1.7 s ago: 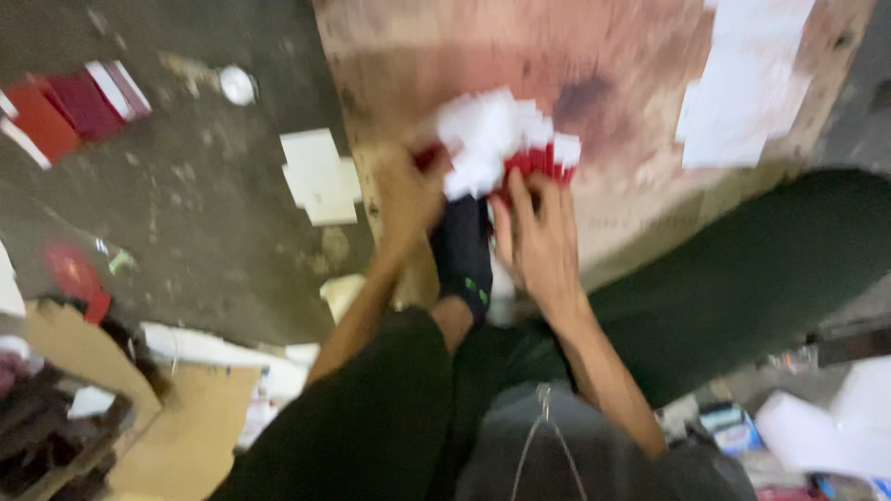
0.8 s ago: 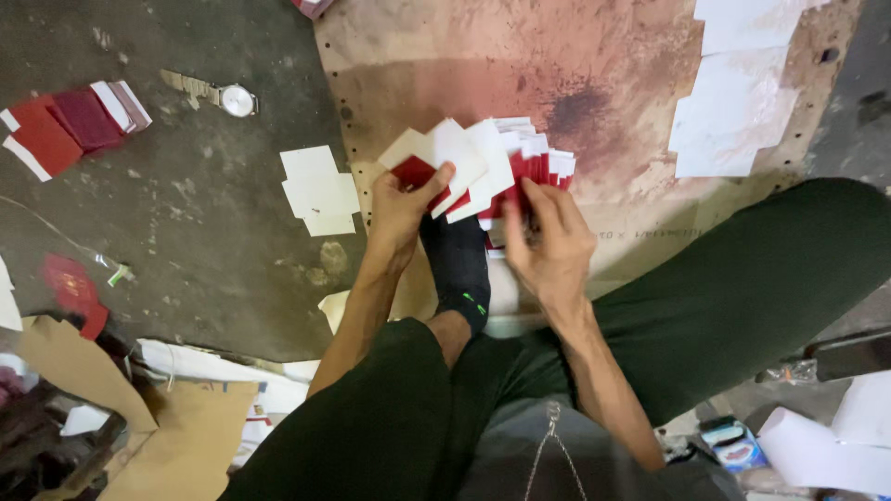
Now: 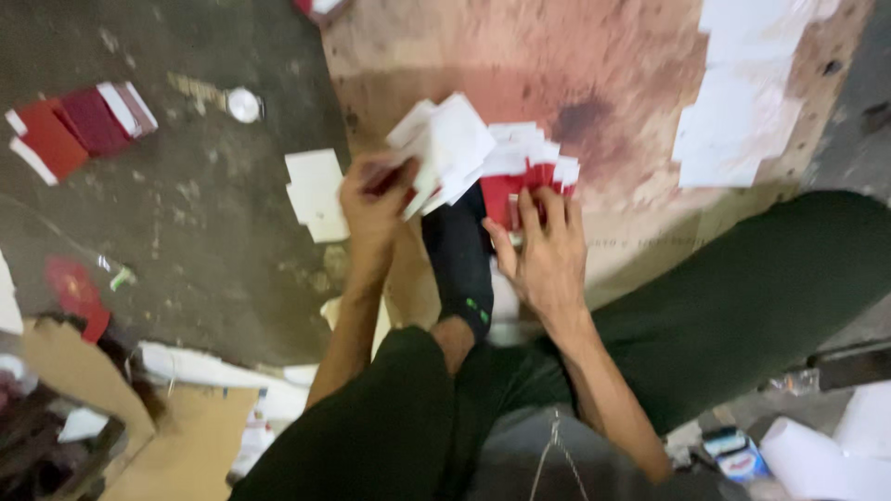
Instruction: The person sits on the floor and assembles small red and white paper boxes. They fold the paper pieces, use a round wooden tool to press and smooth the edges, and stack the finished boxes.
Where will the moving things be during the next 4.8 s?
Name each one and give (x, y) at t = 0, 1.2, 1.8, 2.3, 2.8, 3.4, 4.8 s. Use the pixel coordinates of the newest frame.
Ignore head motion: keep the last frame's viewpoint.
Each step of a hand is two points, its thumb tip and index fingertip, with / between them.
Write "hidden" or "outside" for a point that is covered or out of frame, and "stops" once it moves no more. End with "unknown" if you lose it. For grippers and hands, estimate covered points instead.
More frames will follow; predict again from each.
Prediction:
stack of red and white paper box blanks: (526, 174) (510, 195) (516, 194) (500, 172) (525, 174) (528, 201) (500, 176)
left hand: (417, 172)/(406, 165) (491, 198)/(487, 170) (506, 228)/(485, 130) (503, 210)/(515, 159) (490, 200)/(487, 174) (507, 203)/(508, 175) (518, 223)/(512, 148)
right hand: (488, 228)/(517, 197) (525, 231)/(518, 190) (537, 207)/(583, 185) (510, 203)/(548, 154) (506, 194)/(572, 133) (589, 148)/(571, 144) (558, 234)/(567, 137)

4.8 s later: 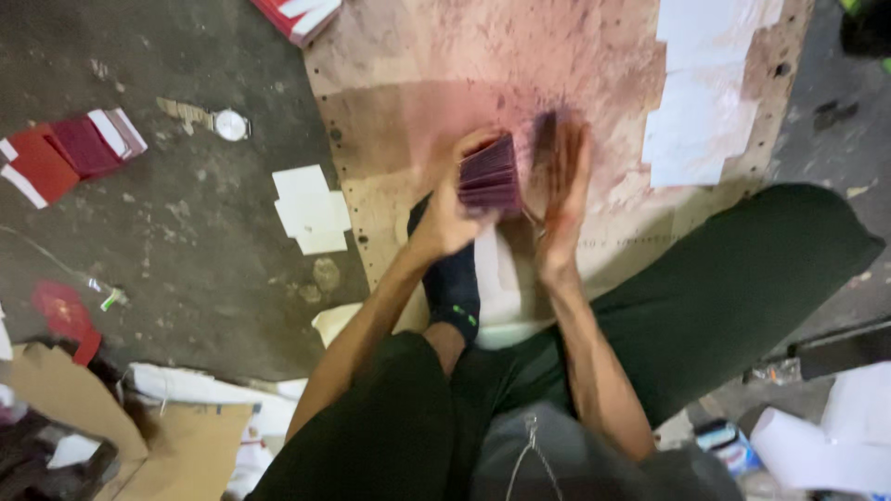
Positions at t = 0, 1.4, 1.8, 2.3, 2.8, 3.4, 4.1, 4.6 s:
stack of red and white paper box blanks: (489, 174) (469, 131) (482, 125) (483, 127) (488, 165) (475, 174) (474, 187) (481, 193)
left hand: (508, 219)/(499, 146) (485, 176)/(433, 89) (467, 182)/(453, 105) (474, 199)/(456, 118) (465, 175)/(464, 146) (472, 178)/(460, 141) (459, 172)/(464, 160) (478, 199)/(469, 172)
right hand: (545, 224)/(551, 132) (496, 174)/(541, 86) (483, 203)/(472, 162) (496, 196)/(553, 107) (481, 212)/(504, 166) (487, 204)/(558, 141) (475, 214)/(511, 158) (498, 200)/(507, 150)

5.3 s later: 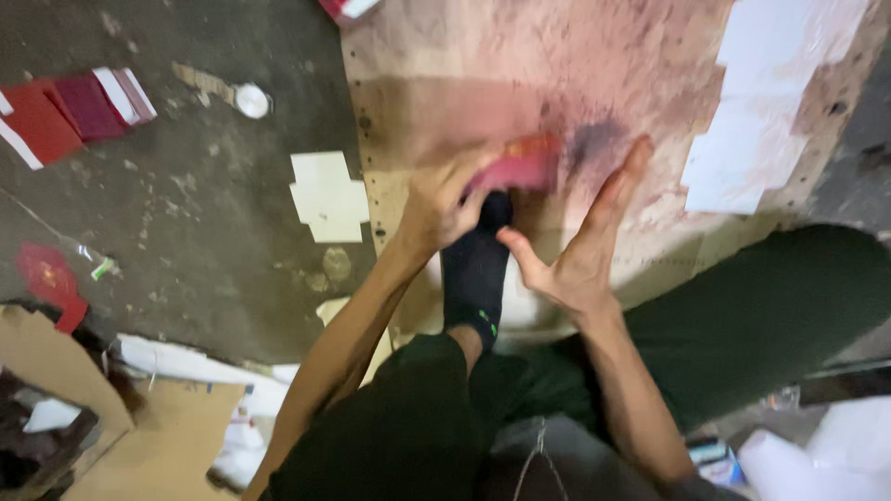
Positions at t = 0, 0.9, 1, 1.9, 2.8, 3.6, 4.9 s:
stack of red and white paper box blanks: (518, 167) (508, 194) (520, 194) (503, 194) (549, 106) (652, 19) (660, 17)
left hand: (479, 182)/(493, 150) (499, 185)/(510, 161) (496, 192)/(506, 171) (506, 197)/(516, 171) (476, 145)/(507, 110) (652, 17)/(645, 1) (624, 78)/(668, 25)
right hand: (512, 206)/(564, 144) (529, 182)/(542, 143) (522, 189)/(537, 151) (536, 188)/(522, 154) (588, 97)/(646, 29) (595, 82)/outside (632, 77)/outside

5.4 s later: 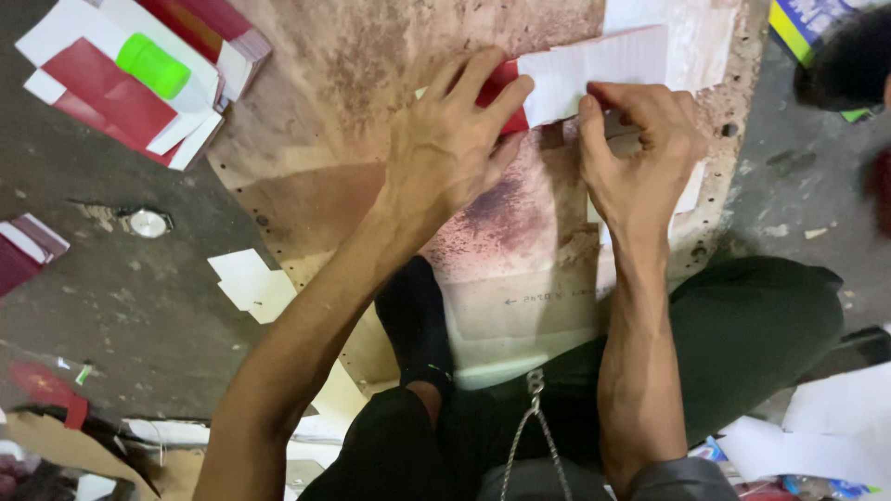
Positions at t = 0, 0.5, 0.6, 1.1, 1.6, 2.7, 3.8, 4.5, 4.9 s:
stack of red and white paper box blanks: (554, 84) (551, 91) (553, 76) (553, 75) (572, 78) (553, 96) (590, 94) (535, 93) (550, 88)
round black tool with wooden handle: (848, 63) (848, 63) (848, 63) (848, 63) outside (670, 67) (721, 42) (585, 57) (648, 69)
left hand: (512, 141)/(524, 85) (515, 135)/(525, 83) (516, 133)/(521, 78) (515, 133)/(520, 72) (523, 139)/(532, 78) (532, 144)/(502, 48) (545, 147)/(518, 53) (529, 133)/(503, 26) (535, 174)/(516, 88)
right hand: (593, 108)/(596, 90) (570, 111)/(593, 84) (579, 105)/(596, 81) (577, 107)/(594, 80) (851, 78)/outside (622, 94)/(708, 22) (703, 62)/outside (538, 59)/outside (641, 122)/(694, 86)

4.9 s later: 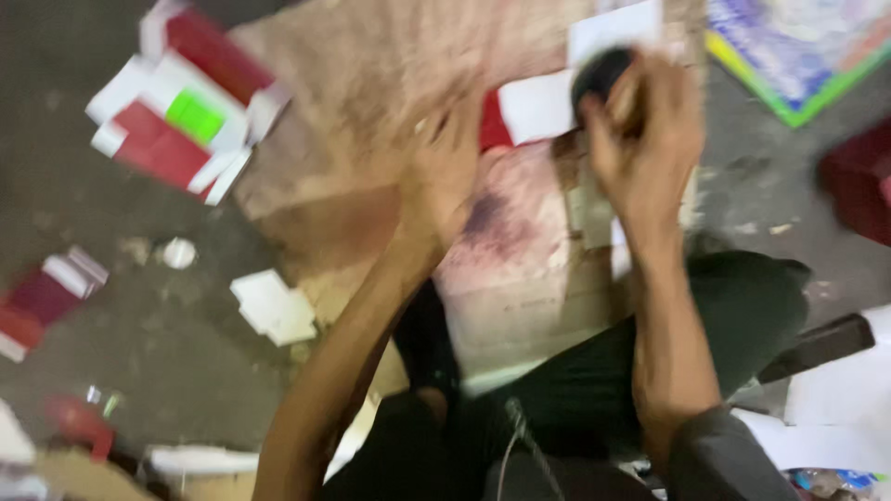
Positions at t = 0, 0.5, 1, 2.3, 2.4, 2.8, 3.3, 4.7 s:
stack of red and white paper box blanks: (522, 111) (546, 110) (522, 101) (530, 117) (515, 114) (544, 137) (538, 105) (553, 114)
round black tool with wooden handle: (613, 92) outside (538, 150) (665, 80) (700, 92) (645, 81) (607, 133) (803, 33)
left hand: (515, 188)/(492, 113) (509, 162)/(473, 88) (505, 141)/(470, 56) (483, 161)/(543, 128) (483, 162)/(540, 126) (504, 159)/(530, 95) (537, 150)/(502, 71) (489, 133)/(503, 104)
right hand: (603, 136)/(644, 102) (847, 10)/(884, 16) (513, 126)/(553, 75) (627, 112)/(679, 67) (666, 113)/(748, 70) (601, 75)/(662, 22) (583, 138)/(665, 104) (571, 146)/(623, 87)

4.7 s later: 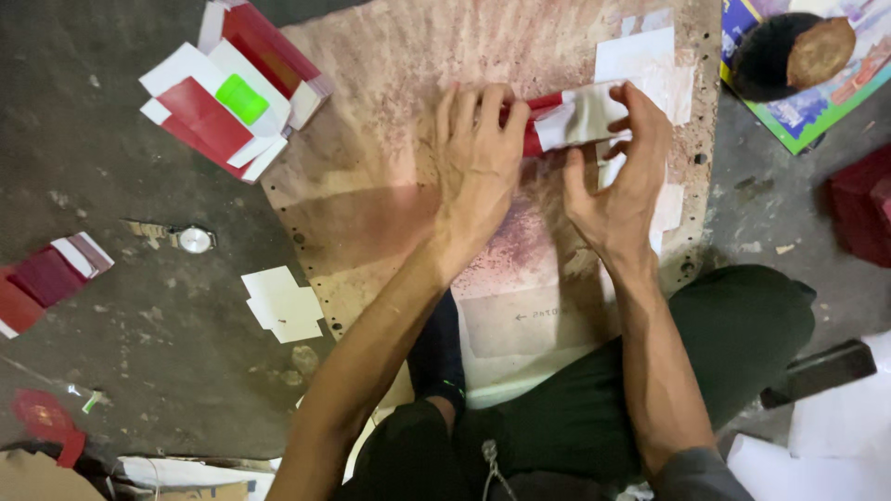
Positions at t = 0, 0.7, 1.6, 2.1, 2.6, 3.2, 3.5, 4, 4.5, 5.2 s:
stack of red and white paper box blanks: (564, 120) (552, 118) (549, 123) (460, 220) (357, 262) (340, 272) (268, 277) (129, 127) (89, 140) (89, 140)
small bundle of red and white paper box blanks: hidden hidden (599, 105) (599, 105) (545, 135) (567, 112) (575, 116) outside outside (160, 3)
small bright green plastic object: (241, 99) (241, 99) (241, 99) (241, 99) (241, 99) (241, 99) (241, 99) (241, 99) (241, 99) (262, 106)
bunch of wide red and white paper blanks: (213, 113) (213, 113) (213, 113) (213, 113) (213, 113) (213, 113) (213, 113) (213, 113) (213, 113) (205, 165)
left hand: (504, 138)/(518, 110) (473, 133)/(450, 85) (509, 170)/(500, 136) (457, 221)/(432, 183) (354, 262)/(323, 255) (333, 278)/(305, 270) (256, 284)/(233, 282) (111, 123)/(80, 127) (86, 133)/(17, 146) (208, 178)/(196, 165)
right hand: (578, 152)/(628, 94) (675, 162)/(687, 151) (731, 158)/(738, 142) (526, 227)/(528, 207) (564, 158)/(544, 99) (587, 127)/(577, 70) (579, 122)/(568, 80) (316, 1)/outside unknown

